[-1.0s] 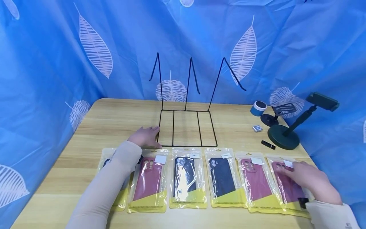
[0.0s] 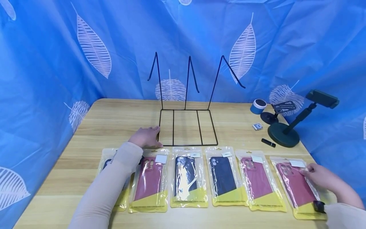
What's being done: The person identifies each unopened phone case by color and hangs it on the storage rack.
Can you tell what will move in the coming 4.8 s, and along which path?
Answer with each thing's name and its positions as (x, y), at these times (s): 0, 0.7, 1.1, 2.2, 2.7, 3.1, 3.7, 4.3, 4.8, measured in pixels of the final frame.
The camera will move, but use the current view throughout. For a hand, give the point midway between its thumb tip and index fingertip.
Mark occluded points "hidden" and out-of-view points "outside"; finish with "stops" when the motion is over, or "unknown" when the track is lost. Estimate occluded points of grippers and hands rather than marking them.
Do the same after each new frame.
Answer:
pink phone case in yellow pouch: hidden (275, 141) (248, 113) (235, 105) (231, 97) (227, 92) (223, 84) (221, 79) (219, 78)

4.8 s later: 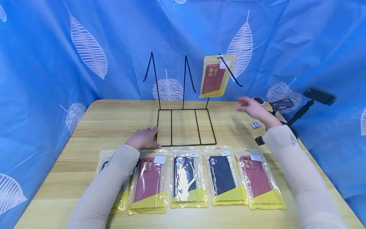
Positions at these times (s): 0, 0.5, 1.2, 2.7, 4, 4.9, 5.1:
pink phone case in yellow pouch: (258, 178) (258, 178) (260, 181) (236, 114) (226, 99) (217, 85) (217, 83)
right hand: (237, 103) (256, 152) (261, 154) (252, 91) (237, 75) (231, 60) (230, 58)

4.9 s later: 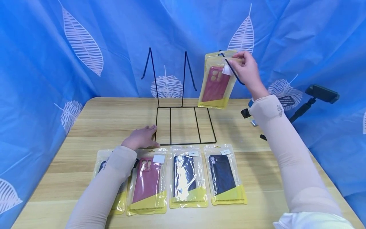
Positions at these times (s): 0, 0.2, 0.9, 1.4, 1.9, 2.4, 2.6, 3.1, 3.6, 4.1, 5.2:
pink phone case in yellow pouch: (218, 83) (218, 81) (216, 77) stops
black phone case in yellow pouch: (224, 174) (224, 174) (224, 174) (224, 174) (224, 174) (223, 174) (223, 175) (225, 171) (227, 151) (229, 132) (235, 106)
right hand: (232, 56) (231, 55) (234, 54) (241, 81) (225, 134) (226, 152) (227, 153) (232, 149) (243, 135) (247, 120) (252, 86)

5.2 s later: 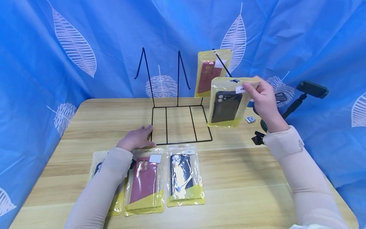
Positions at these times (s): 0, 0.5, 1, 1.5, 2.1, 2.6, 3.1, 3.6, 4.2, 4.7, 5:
black phone case in yellow pouch: (229, 104) (225, 98) (219, 89) (214, 84) (211, 80) (211, 77) stops
right hand: (245, 84) (238, 79) (231, 69) (227, 64) (225, 61) (234, 68) (210, 115) (188, 152) (189, 155) (188, 152) (189, 148)

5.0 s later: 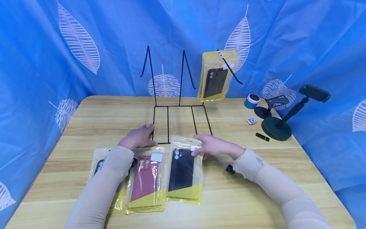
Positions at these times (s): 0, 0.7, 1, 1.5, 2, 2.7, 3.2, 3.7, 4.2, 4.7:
black phone case in yellow pouch: (185, 169) (188, 140) (189, 124) (190, 112) (189, 103) (184, 89) (181, 80) (181, 75) (184, 76) (184, 76)
right hand: (191, 148) (201, 127) (202, 110) (203, 92) (202, 86) (199, 73) (195, 68) (195, 72) (193, 101) (167, 148)

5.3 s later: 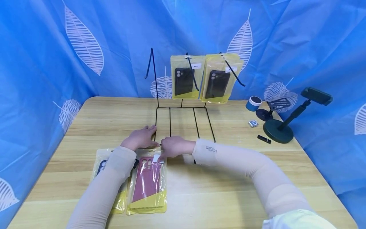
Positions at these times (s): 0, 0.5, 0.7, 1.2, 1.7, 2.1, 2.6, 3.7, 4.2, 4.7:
pink phone case in yellow pouch: (149, 179) (155, 180) (161, 180) (168, 174) (180, 150) (194, 123) (195, 117) (191, 93) (188, 88) (186, 85)
right hand: (161, 157) (170, 160) (173, 161) (180, 151) (191, 133) (210, 105) (209, 96) (202, 77) (201, 74) (200, 71)

